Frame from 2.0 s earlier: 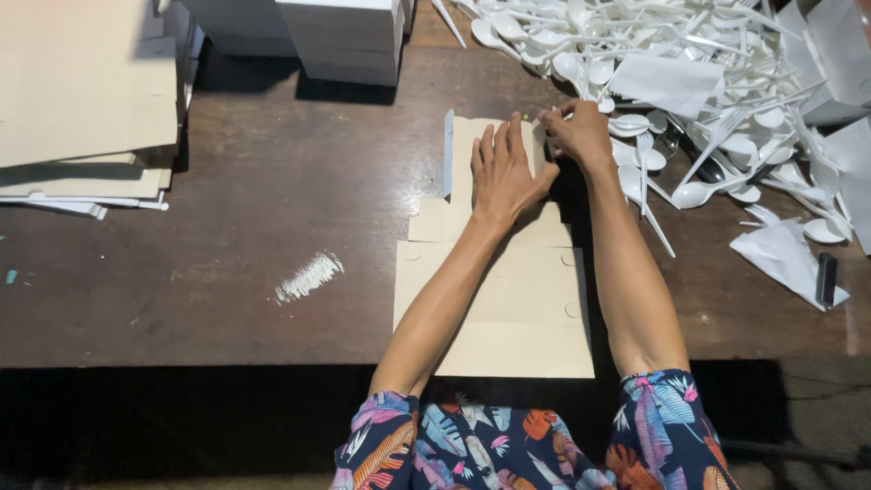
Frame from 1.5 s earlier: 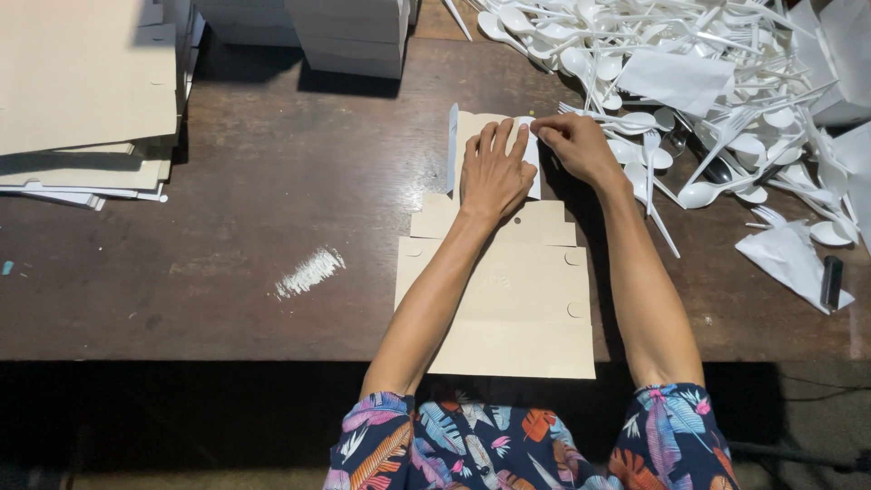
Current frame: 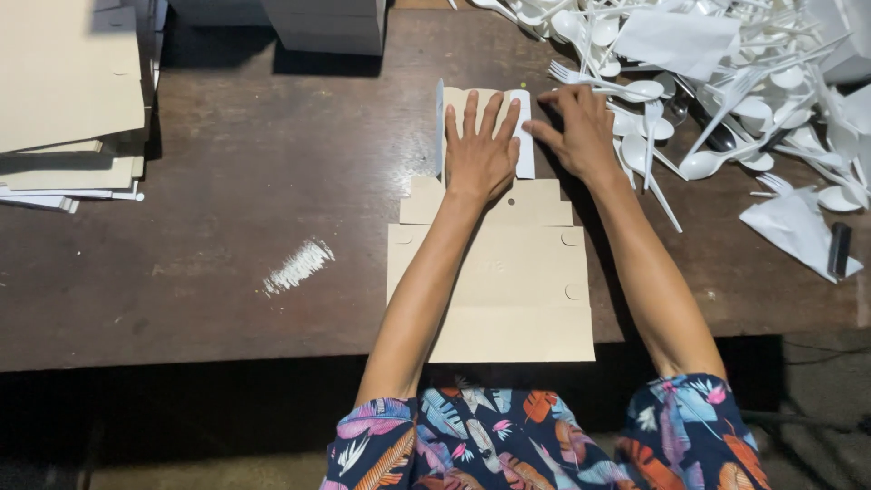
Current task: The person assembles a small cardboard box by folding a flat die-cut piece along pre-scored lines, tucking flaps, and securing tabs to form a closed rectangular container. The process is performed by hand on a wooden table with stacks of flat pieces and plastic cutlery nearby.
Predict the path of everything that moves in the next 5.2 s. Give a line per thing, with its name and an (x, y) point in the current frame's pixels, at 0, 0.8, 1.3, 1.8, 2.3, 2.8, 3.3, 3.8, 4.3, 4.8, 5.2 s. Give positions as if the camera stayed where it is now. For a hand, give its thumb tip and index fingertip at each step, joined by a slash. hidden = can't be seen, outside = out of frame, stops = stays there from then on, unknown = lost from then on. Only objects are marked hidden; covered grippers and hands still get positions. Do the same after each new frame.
left hand: (516, 139)/(516, 104) (515, 140)/(516, 101) (518, 138)/(519, 100) (432, 215)/(395, 181) (475, 230)/(446, 182) (439, 201)/(441, 175) (437, 188)/(433, 174) (448, 227)/(418, 168) (447, 205)/(422, 149) (438, 189)/(421, 147) (468, 217)/(464, 158)
right hand: (526, 126)/(542, 100) (530, 90)/(552, 103) (540, 184)/(549, 157) (534, 187)/(552, 173) (516, 185)/(539, 152) (496, 173)/(503, 156) (479, 200)/(455, 184) (479, 200)/(452, 184) (476, 200)/(452, 185) (476, 201)/(452, 185) (477, 198)/(460, 175)

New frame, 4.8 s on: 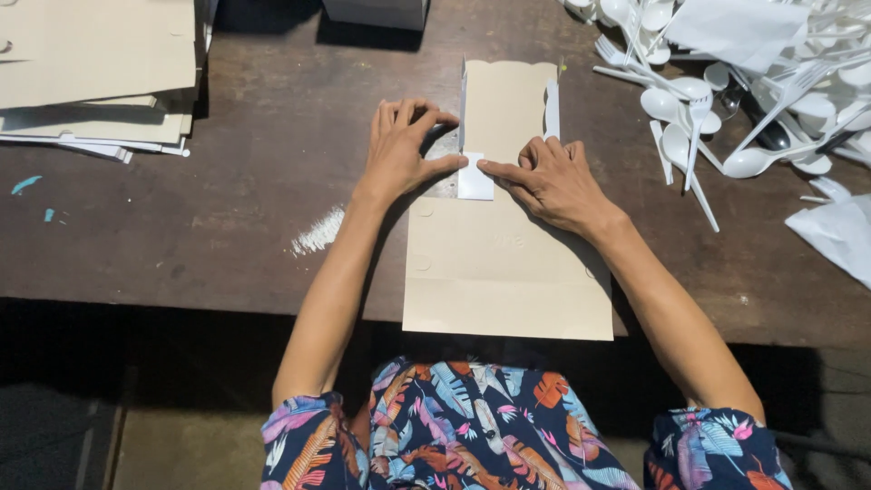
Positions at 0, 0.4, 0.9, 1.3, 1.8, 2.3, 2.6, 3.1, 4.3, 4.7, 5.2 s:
beige and white die-cut cardboard box: (509, 200) (508, 197) (507, 199) (507, 199) (509, 199) (508, 200) (509, 199) (510, 198) (511, 184) stops
left hand: (468, 166)/(454, 123) (495, 197)/(496, 135) (546, 177)/(544, 156) (536, 184)/(543, 157) (541, 186)/(548, 163) (541, 186)/(548, 163) (541, 187)/(547, 162) (543, 183)/(544, 157) (450, 260)/(417, 180) (464, 203)/(452, 165) (483, 235)/(483, 201)
right hand: (505, 182)/(482, 164) (506, 178)/(491, 155) (579, 158)/(573, 127) (552, 155)/(576, 106) (550, 170)/(584, 111) (551, 212)/(577, 151) (556, 163)/(581, 121) (566, 255)/(592, 203) (543, 223)/(589, 165) (541, 228)/(539, 199) (530, 238)/(509, 199)

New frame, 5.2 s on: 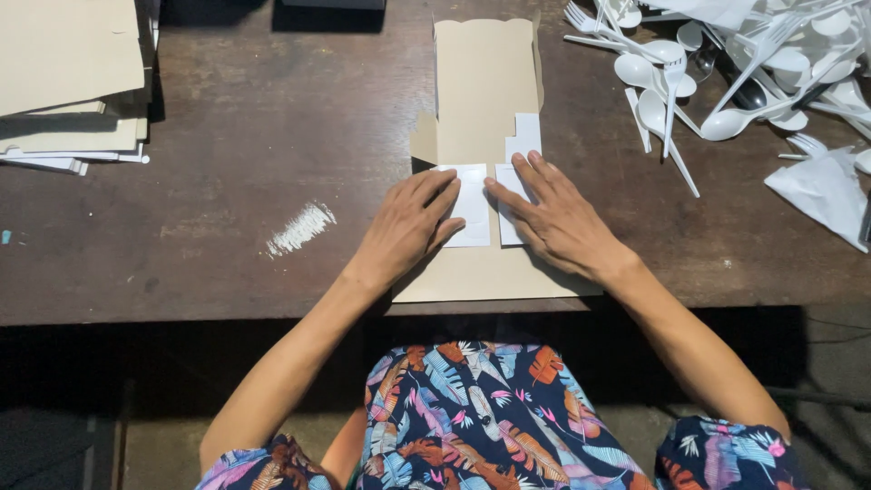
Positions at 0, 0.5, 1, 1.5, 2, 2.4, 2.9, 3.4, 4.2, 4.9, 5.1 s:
beige and white die-cut cardboard box: (490, 163) (490, 160) (490, 159) (490, 158) (490, 159) (486, 149) (493, 152) (477, 129) (482, 135) (475, 131) (474, 129)
left hand: (463, 219)/(461, 184) (454, 224)/(445, 187) (423, 184)/(405, 180) (448, 229)/(392, 188) (506, 182)/(507, 163) (506, 180)/(506, 168) (507, 179)/(506, 174) (496, 150)/(494, 143) (418, 262)/(391, 210) (449, 238)/(456, 213) (451, 232)/(460, 217)
right hand: (511, 218)/(486, 179) (474, 226)/(472, 182) (474, 226)/(472, 182) (475, 226)/(471, 180) (478, 249)/(512, 156) (529, 143)/(550, 86) (533, 240)/(560, 157) (522, 140)/(552, 70) (548, 257)/(570, 208) (521, 226)/(522, 186) (496, 227)/(494, 182)

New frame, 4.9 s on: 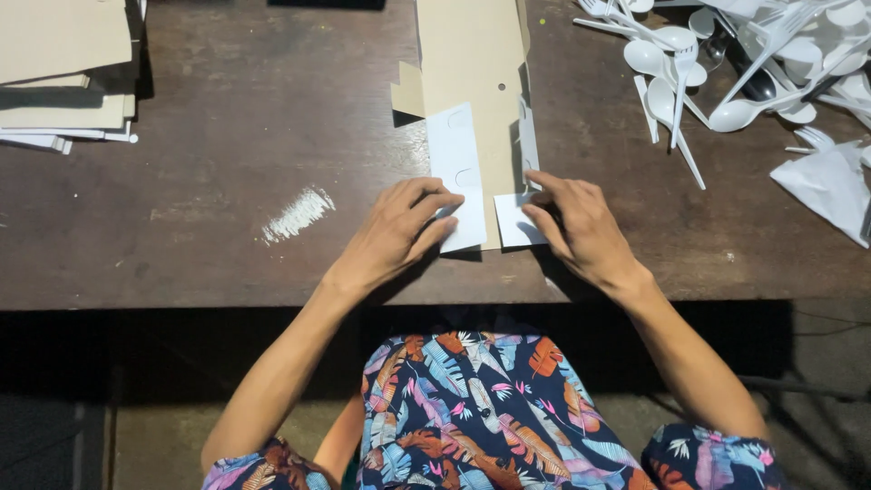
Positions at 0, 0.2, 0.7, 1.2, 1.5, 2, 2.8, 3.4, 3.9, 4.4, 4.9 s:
left hand: (453, 226)/(460, 201) (454, 220)/(462, 205) (456, 215)/(459, 200) (445, 196)/(440, 154) (454, 258)/(441, 158) (455, 229)/(440, 158) (507, 198)/(503, 139) (505, 192)/(509, 160) (506, 191)/(509, 160) (509, 191)/(505, 136) (487, 174)/(484, 158)
right hand: (525, 215)/(527, 174) (500, 215)/(498, 169) (481, 220)/(476, 177) (483, 213)/(463, 177) (483, 215)/(464, 179) (483, 216)/(465, 177) (487, 228)/(510, 141) (530, 227)/(552, 157) (523, 170)/(559, 100) (535, 266)/(562, 163) (511, 158)/(539, 115)

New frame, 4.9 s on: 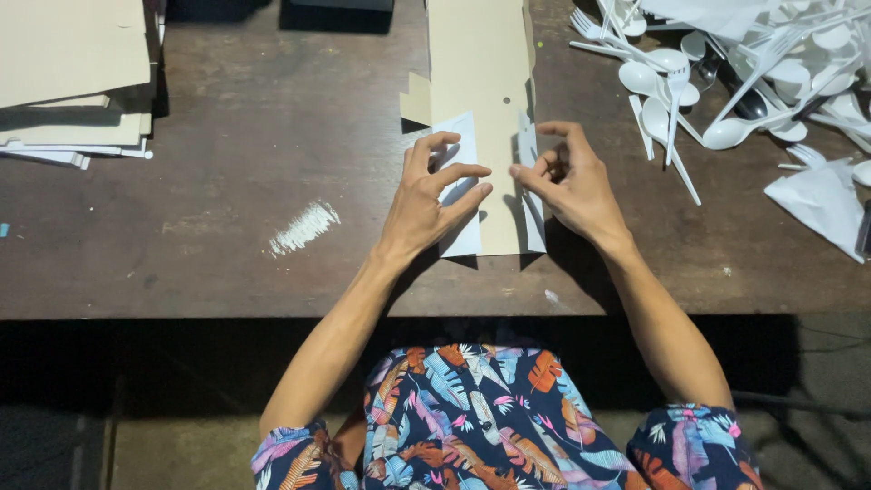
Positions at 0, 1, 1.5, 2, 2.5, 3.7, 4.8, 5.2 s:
beige and white die-cut cardboard box: (482, 125) (477, 123) (486, 119) (488, 118) (488, 117) (476, 118) (466, 116) (467, 111)
left hand: (490, 189)/(487, 173) (530, 254)/(512, 237) (565, 150)/(551, 168) (564, 147)/(546, 164) (575, 152)/(553, 166) (427, 165)/(410, 165) (432, 169)/(435, 179) (436, 165)/(435, 179)
right hand: (513, 173)/(540, 133) (563, 174)/(579, 141) (564, 169)/(576, 139) (558, 167)/(572, 140) (556, 168)/(576, 143) (499, 158)/(515, 138) (450, 176)/(444, 140) (453, 170)/(446, 148)

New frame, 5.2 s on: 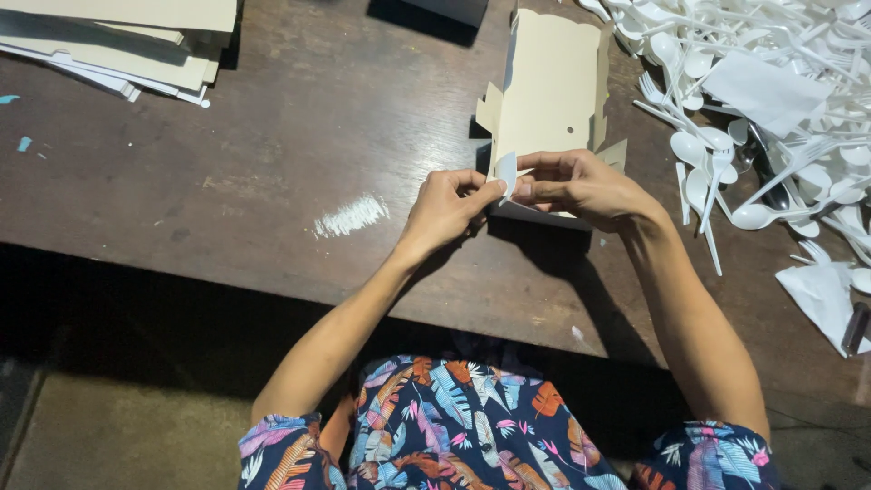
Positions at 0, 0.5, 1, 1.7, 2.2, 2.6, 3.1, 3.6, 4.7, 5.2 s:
beige and white die-cut cardboard box: (546, 142) (545, 144) (551, 144) (544, 141) (551, 139) (546, 141) (543, 142) (545, 153) (542, 158) (561, 154)
left hand: (508, 186)/(498, 199) (519, 197)/(495, 204) (517, 189)/(483, 190) (600, 111)/(583, 93) (603, 162)/(594, 150) (601, 163)/(592, 145) (596, 174)/(591, 151) (591, 182)/(562, 178) (589, 182)/(555, 183) (556, 129)/(532, 143)
right hand: (519, 194)/(511, 171) (508, 191)/(497, 162) (523, 185)/(520, 151) (613, 157)/(609, 172) (609, 152)/(602, 160) (606, 156)/(603, 166) (605, 154)/(600, 163) (605, 155)/(602, 163) (604, 156)/(602, 152) (611, 129)/(607, 125)

